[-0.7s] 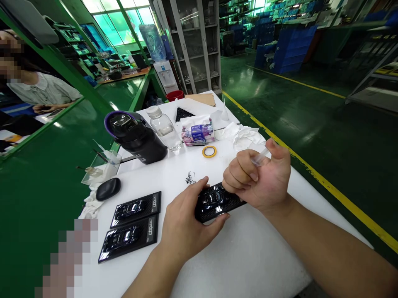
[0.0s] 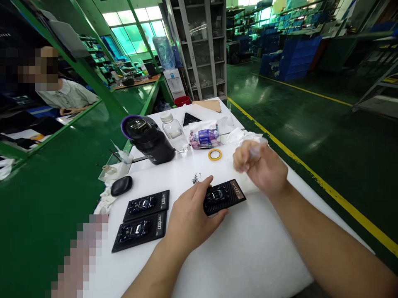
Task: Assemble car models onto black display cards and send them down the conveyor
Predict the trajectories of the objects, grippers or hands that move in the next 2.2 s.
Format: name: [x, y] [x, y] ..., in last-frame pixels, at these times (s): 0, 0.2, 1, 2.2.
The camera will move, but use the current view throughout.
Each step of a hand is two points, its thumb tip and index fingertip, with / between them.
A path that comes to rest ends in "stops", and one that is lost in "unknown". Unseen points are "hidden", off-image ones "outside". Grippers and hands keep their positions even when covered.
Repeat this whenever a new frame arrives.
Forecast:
black display card with car model: [223, 196] [221, 215] [141, 268] [142, 276]
clear glue syringe: [256, 152] [241, 154] [234, 161] [234, 161]
left hand: [221, 209]/[213, 179] [219, 231]/[215, 192] [133, 286]/[125, 244] [52, 288]/[68, 272]
right hand: [255, 146]/[246, 165] [242, 140]/[240, 150] [198, 176]/[203, 175] [183, 207]/[187, 213]

